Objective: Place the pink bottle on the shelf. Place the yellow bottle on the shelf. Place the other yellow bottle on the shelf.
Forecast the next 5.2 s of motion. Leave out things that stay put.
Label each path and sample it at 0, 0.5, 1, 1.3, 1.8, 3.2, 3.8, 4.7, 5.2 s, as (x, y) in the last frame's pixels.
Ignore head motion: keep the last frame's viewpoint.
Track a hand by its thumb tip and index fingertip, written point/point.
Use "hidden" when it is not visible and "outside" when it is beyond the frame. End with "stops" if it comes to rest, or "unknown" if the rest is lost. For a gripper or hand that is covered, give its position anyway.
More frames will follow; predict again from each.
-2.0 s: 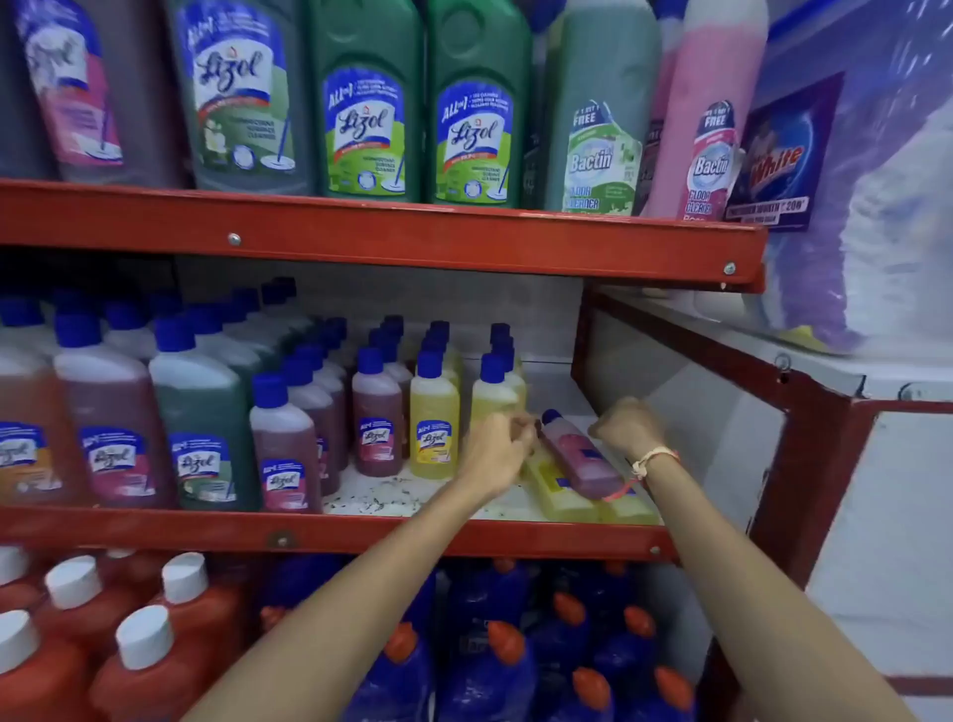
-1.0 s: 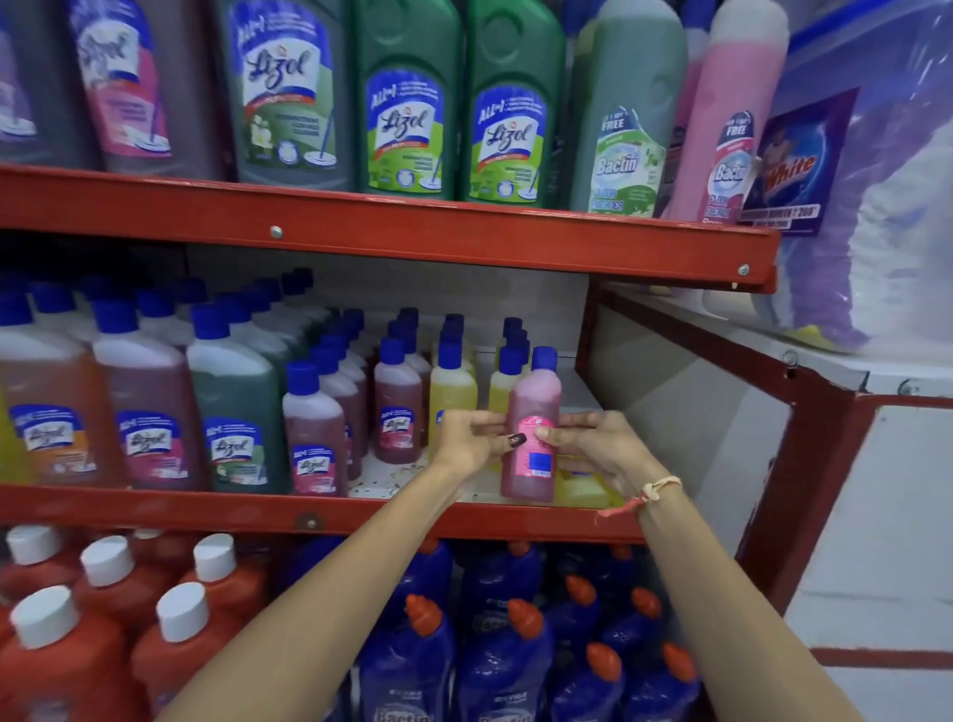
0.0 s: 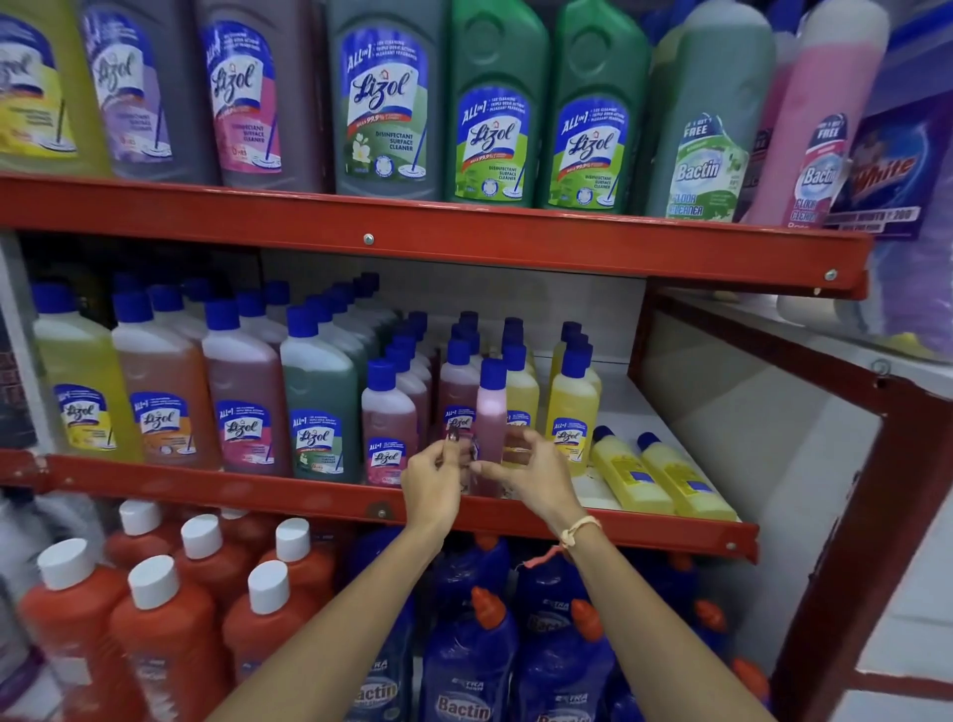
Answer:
small pink bottle with blue cap: (490, 432) (462, 424) stops
small yellow bottle with blue cap: (628, 475) (628, 475) (628, 475) (628, 475) (649, 445) (520, 429) stops
small yellow bottle with blue cap: (685, 479) (685, 479) (685, 479) (685, 479) (685, 479) (685, 479) (685, 479) (673, 471) (637, 439)
left hand: (454, 443)/(474, 444) (430, 436)/(451, 452) (502, 457)/(509, 443) (603, 474)/(597, 483) (654, 480)/(629, 459) (498, 486)/(498, 444) (513, 481)/(502, 447) (647, 482)/(647, 477) (618, 460)/(602, 436)
right hand: (468, 466)/(495, 432) (458, 460)/(474, 423) (548, 442)/(545, 442) (669, 450)/(667, 444) (631, 452)/(656, 463) (521, 441)/(529, 417) (524, 436)/(533, 414) (666, 458)/(680, 472) (650, 446)/(650, 418)

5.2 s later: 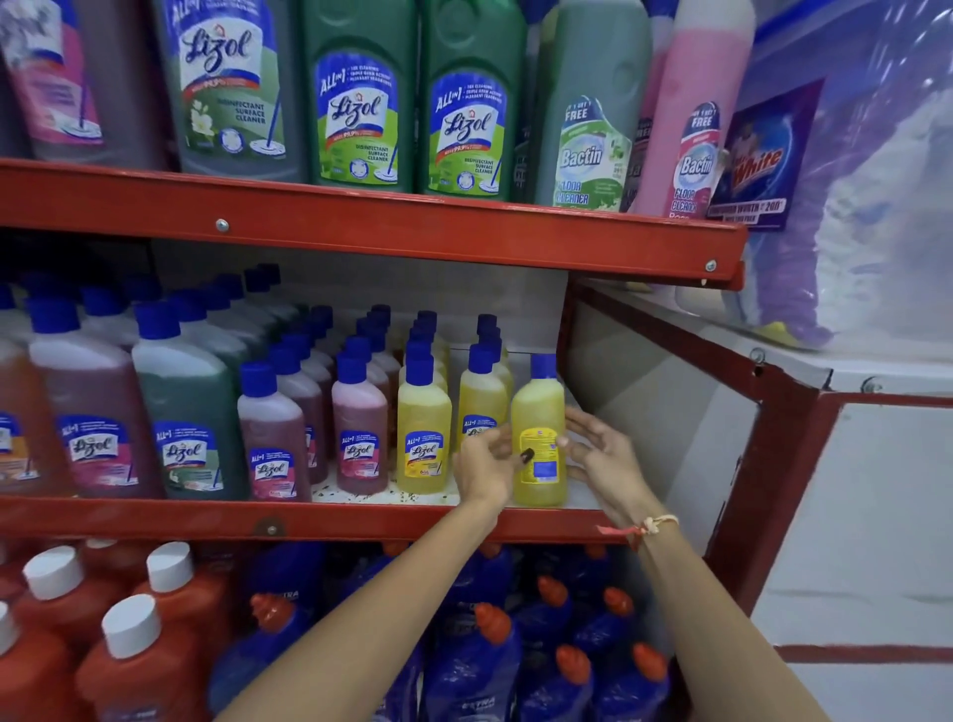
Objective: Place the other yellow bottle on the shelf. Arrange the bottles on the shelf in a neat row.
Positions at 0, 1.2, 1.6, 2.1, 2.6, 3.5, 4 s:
small yellow bottle with blue cap: (539, 435) (487, 437) stops
left hand: (525, 456)/(511, 432) (457, 447)/(473, 463) (473, 461)/(473, 437) (331, 471)/(325, 446) (321, 476)/(325, 447) (410, 475)/(413, 447) (394, 460)/(418, 459)
right hand: (555, 441)/(558, 411) (491, 468)/(494, 427) (489, 466)/(501, 422) (382, 461)/(391, 436) (373, 467)/(381, 444) (427, 474)/(442, 452) (436, 479)/(447, 437)

